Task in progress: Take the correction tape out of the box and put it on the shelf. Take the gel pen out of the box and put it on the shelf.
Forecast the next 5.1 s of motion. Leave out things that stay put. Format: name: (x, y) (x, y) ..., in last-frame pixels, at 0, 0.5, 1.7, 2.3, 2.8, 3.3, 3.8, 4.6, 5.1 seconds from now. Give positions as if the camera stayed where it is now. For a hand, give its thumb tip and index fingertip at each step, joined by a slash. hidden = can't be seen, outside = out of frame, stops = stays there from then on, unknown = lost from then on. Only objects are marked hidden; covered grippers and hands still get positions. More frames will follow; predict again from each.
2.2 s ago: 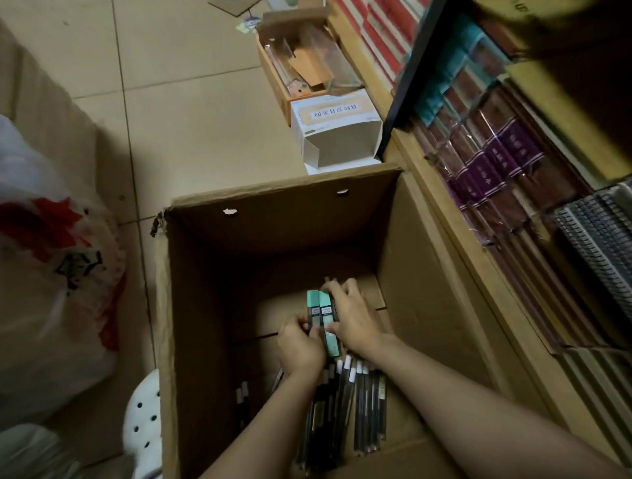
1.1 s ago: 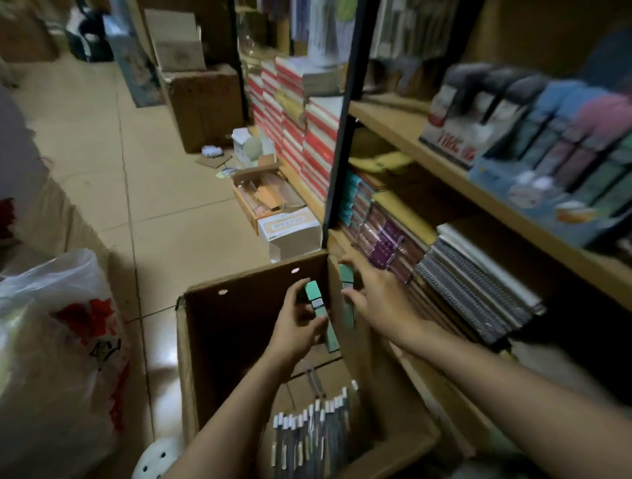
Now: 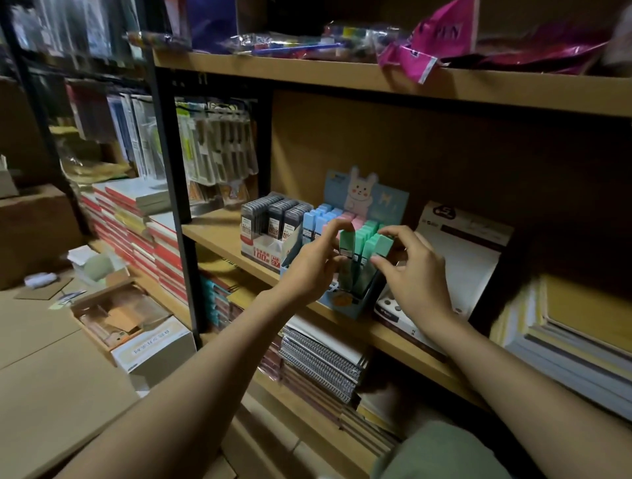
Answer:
left hand: (338, 257)/(352, 230) (341, 264)/(355, 236) (338, 252)/(341, 229) outside outside outside outside outside outside
right hand: (373, 257)/(378, 233) (367, 265)/(367, 236) (376, 255)/(378, 235) outside outside outside outside outside outside

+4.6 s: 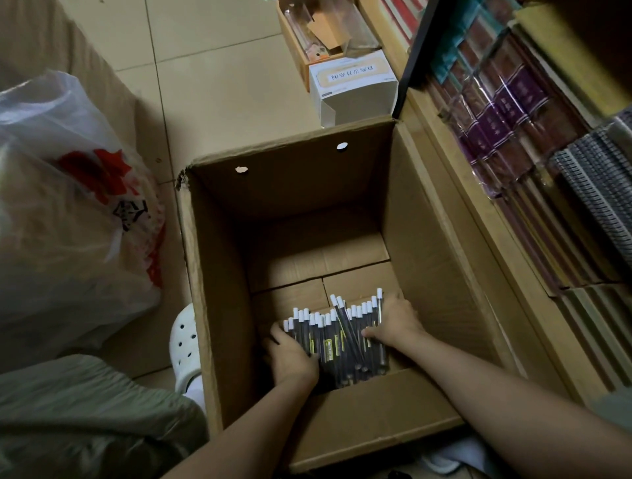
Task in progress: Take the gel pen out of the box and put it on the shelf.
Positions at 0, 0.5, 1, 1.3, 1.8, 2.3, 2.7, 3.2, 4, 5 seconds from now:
bunch of white-capped gel pens: (308, 341) (319, 333) (317, 319) (324, 292) outside hidden hidden hidden hidden hidden
small bunch of white-capped gel pens: (373, 336) (366, 329) (373, 320) (377, 290) hidden hidden hidden hidden hidden hidden
left hand: (316, 357)/(277, 326) (318, 329)/(306, 321) (320, 315)/(315, 307) (330, 285)/(335, 283) unknown
right hand: (362, 332)/(388, 300) (355, 325)/(371, 316) (361, 315)/(368, 312) (367, 285)/(369, 283) unknown

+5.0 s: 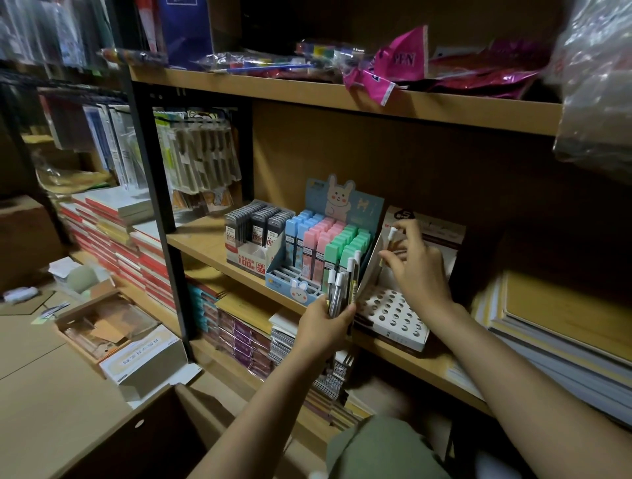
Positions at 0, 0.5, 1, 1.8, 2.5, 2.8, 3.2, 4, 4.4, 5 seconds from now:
bunch of white-capped gel pens: (340, 301) (332, 294) (333, 300) (305, 314) (345, 305) (327, 325) (335, 329) (341, 316) (347, 319) (330, 316)
white-capped gel pen: hidden hidden (359, 276) (379, 265) (381, 268) (381, 270) (381, 270) hidden hidden hidden
white-capped gel pen: hidden hidden hidden hidden (374, 270) (392, 258) (390, 262) (378, 272) hidden hidden
white-capped gel pen: hidden hidden hidden hidden hidden hidden hidden hidden (363, 299) (389, 272)
left hand: (354, 304)/(350, 309) (348, 299)/(345, 305) (357, 301)/(360, 309) (327, 314)/(330, 318) (381, 294)/(375, 300) (333, 291)/(343, 303) (344, 306)/(350, 301) (356, 302)/(361, 299) (366, 299)/(382, 305) (337, 291)/(346, 302)
right hand: (381, 252)/(391, 226) (383, 249)/(389, 225) (359, 261)/(363, 231) (379, 255)/(382, 239) (372, 257)/(375, 228) (393, 245)/(400, 222) (396, 247)/(402, 224) (378, 264)/(379, 238) (361, 274)/(358, 256) (383, 242)/(394, 230)

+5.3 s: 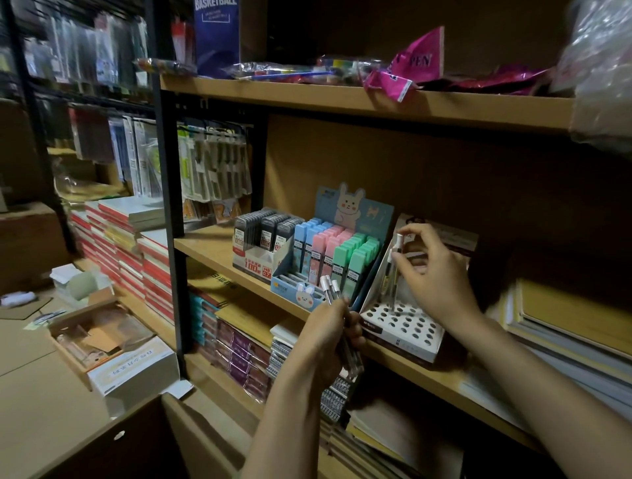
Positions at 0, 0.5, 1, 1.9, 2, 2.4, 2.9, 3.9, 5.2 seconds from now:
bunch of white-capped gel pens: (341, 326) (347, 307) (348, 311) (353, 317) (357, 319) (362, 319) (338, 314) (346, 310) (337, 314)
white-capped gel pen: hidden hidden hidden (371, 289) (375, 289) (385, 287) (390, 274) (382, 282) hidden
white-capped gel pen: hidden hidden hidden hidden hidden hidden hidden (357, 283) (376, 286)
left hand: (349, 309)/(355, 303) (360, 307)/(366, 295) (358, 310)/(364, 300) (372, 299)/(382, 297) (378, 302)/(389, 298) (382, 308)/(389, 308) (349, 301)/(361, 304) (358, 300)/(370, 300) (346, 307)/(359, 309)
right hand: (393, 252)/(399, 233) (393, 249)/(403, 224) (388, 255)/(401, 234) (365, 276)/(377, 246) (367, 277)/(376, 250) (382, 272)/(386, 245) (393, 256)/(401, 235) (380, 264)/(383, 235) (374, 271)/(379, 248)

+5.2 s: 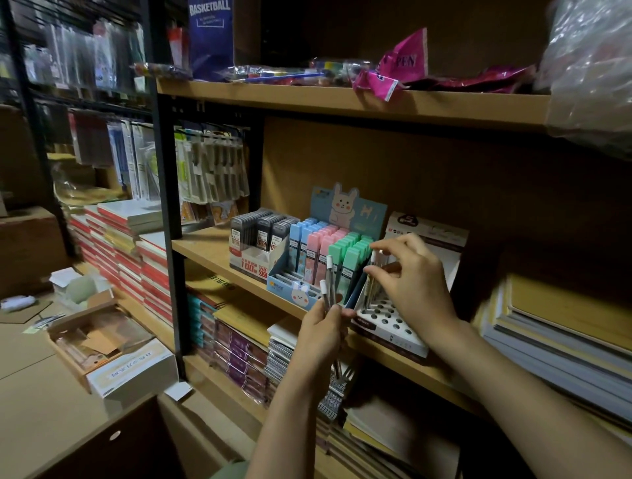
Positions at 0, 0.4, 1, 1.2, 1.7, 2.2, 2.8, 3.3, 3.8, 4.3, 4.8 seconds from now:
bunch of white-capped gel pens: (331, 311) (342, 304) hidden hidden hidden hidden hidden hidden hidden hidden hidden
white-capped gel pen: hidden (349, 271) (402, 255) (415, 256) (403, 266) (396, 269) (395, 270) (395, 271) (395, 271) hidden hidden
white-capped gel pen: hidden hidden (342, 306) (349, 306) (361, 310) (362, 310) (376, 298) (419, 265) (404, 270) (394, 271) (391, 275)
left hand: (340, 303)/(353, 306) (351, 294)/(363, 292) (355, 301)/(369, 295) (350, 299)/(371, 307) (364, 311)/(375, 312) (366, 312)/(373, 313) (382, 308)/(385, 298) (373, 302)/(357, 295) (396, 319)/(362, 296) stops
right hand: (367, 268)/(371, 245) (385, 257)/(387, 231) (405, 242)/(406, 213) (418, 237)/(420, 213) (406, 251)/(407, 230) (400, 256)/(399, 237) (378, 280)/(385, 258) (423, 251)/(431, 234) (409, 257)/(413, 244) (398, 255)/(401, 244) (395, 261)/(394, 248)

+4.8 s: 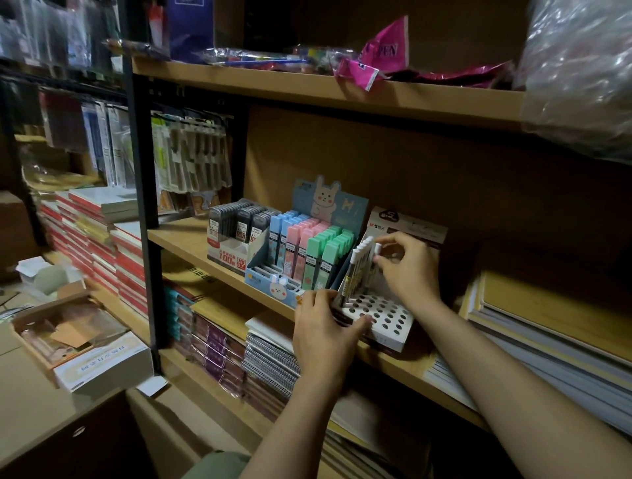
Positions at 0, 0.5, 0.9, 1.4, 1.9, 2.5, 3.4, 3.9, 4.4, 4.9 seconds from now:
bunch of white-capped gel pens: hidden hidden hidden outside outside outside outside (169, 418) (302, 316) (317, 309)
white-capped gel pen: hidden hidden hidden outside outside outside outside (213, 384) (363, 277) (388, 259)
left hand: (373, 313)/(341, 292) (342, 316)/(334, 299) outside/(167, 470) outside outside outside outside (200, 391)/(211, 385) (320, 293)/(326, 309) (332, 294)/(335, 298)
right hand: (374, 256)/(373, 242) (369, 289)/(363, 277) (180, 440)/(173, 444) outside outside outside outside (198, 376)/(199, 368) (353, 271)/(359, 257) (384, 253)/(398, 215)

